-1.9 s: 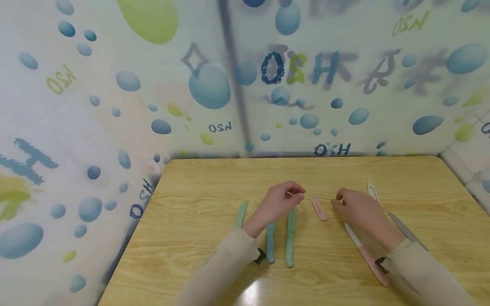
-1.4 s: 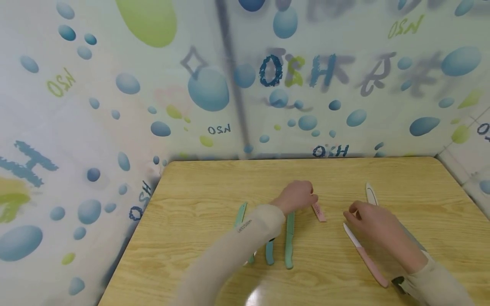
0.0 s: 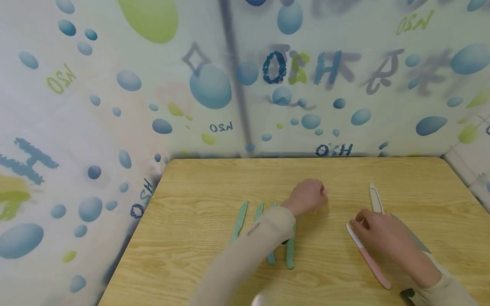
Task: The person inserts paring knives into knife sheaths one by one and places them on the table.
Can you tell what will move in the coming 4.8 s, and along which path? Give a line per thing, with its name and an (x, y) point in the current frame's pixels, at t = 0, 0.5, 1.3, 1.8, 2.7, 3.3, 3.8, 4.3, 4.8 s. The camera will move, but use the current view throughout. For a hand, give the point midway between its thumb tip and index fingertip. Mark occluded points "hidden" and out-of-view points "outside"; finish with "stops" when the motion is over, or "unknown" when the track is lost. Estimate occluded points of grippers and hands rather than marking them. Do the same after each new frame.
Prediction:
pink knife sheath: (310, 198) (301, 188) (272, 178) (265, 180) (265, 188) (267, 192) (270, 195) (275, 197) (277, 198)
pink-handled paring knife: (367, 256) (367, 256) (366, 256) (362, 241) (340, 218) (330, 221) (323, 221) stops
left hand: (320, 198) (302, 180) (268, 168) (260, 172) (258, 179) (259, 184) (262, 187) (269, 188) (270, 189)
right hand: (350, 223) (354, 236) (362, 260) (357, 243) (333, 220) (321, 221) (313, 222) (310, 223) (309, 224)

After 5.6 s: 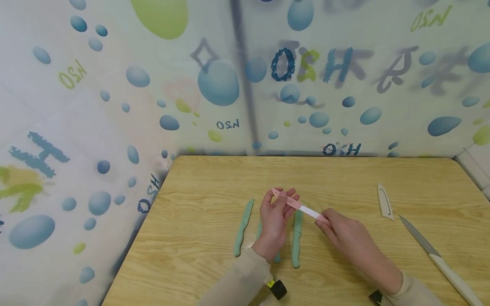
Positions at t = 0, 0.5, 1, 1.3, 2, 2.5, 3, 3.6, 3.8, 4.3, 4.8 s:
pink knife sheath: (287, 199) (290, 200) (291, 201) (292, 202) (294, 202) (295, 204) (296, 205) (297, 207) (296, 207) (297, 205) (310, 205)
left hand: (279, 191) (283, 191) (285, 193) (286, 193) (288, 194) (288, 196) (290, 196) (291, 198) (291, 198) (290, 196) (274, 191)

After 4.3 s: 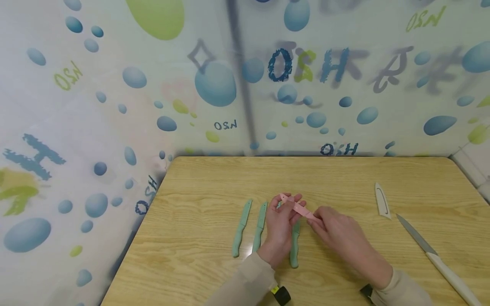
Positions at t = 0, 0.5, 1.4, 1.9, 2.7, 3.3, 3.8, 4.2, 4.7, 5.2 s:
pink knife sheath: (295, 205) (308, 204) (313, 216) stops
pink-handled paring knife: (317, 220) (320, 224) (316, 235) (318, 241) stops
white slotted knife sheath: (382, 201) (382, 201) (382, 201) (382, 201) hidden hidden (370, 203) (353, 211) stops
left hand: (288, 196) (272, 192) (256, 189) (259, 190) (260, 190) (258, 191) (260, 191) (263, 191) (290, 193) (335, 198)
right hand: (309, 221) (316, 229) (314, 245) (332, 219) (371, 193) (374, 195) (366, 197) (347, 202) (354, 203) (382, 208)

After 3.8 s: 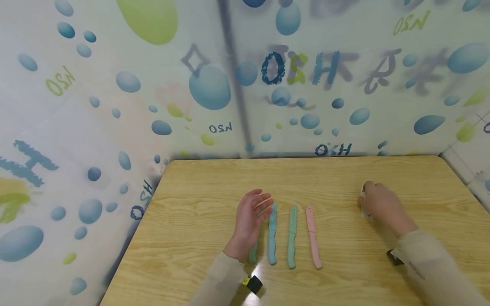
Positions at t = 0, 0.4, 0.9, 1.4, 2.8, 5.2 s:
white slotted knife sheath: (364, 202) (348, 210) (346, 213) (346, 213) hidden (273, 185)
left hand: (256, 193) (259, 193) (286, 194) (330, 198) (342, 205) (277, 182)
right hand: (360, 197) (342, 202) (349, 203) (376, 206) (388, 208) unknown

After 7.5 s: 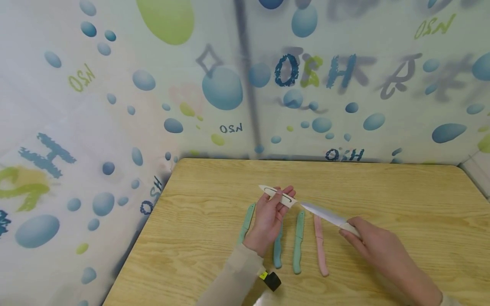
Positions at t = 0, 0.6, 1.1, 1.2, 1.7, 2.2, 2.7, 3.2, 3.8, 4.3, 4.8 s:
white-handled steel knife: (348, 226) (345, 226) (344, 226) (344, 226) (344, 226) (344, 227) (344, 227) (343, 226) (340, 225) (333, 224) (334, 224)
right hand: (341, 231) (338, 231) (338, 231) (338, 231) (339, 232) (340, 231) (339, 231) (339, 232) (334, 230) (328, 228) (329, 229)

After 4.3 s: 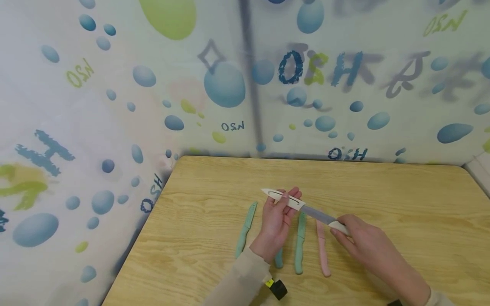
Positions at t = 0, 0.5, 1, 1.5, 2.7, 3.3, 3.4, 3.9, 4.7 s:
white slotted knife sheath: (284, 199) (287, 199) (284, 200) (286, 200) (297, 202) stops
left hand: (282, 192) (284, 192) (282, 193) (284, 194) (295, 195) (297, 196) stops

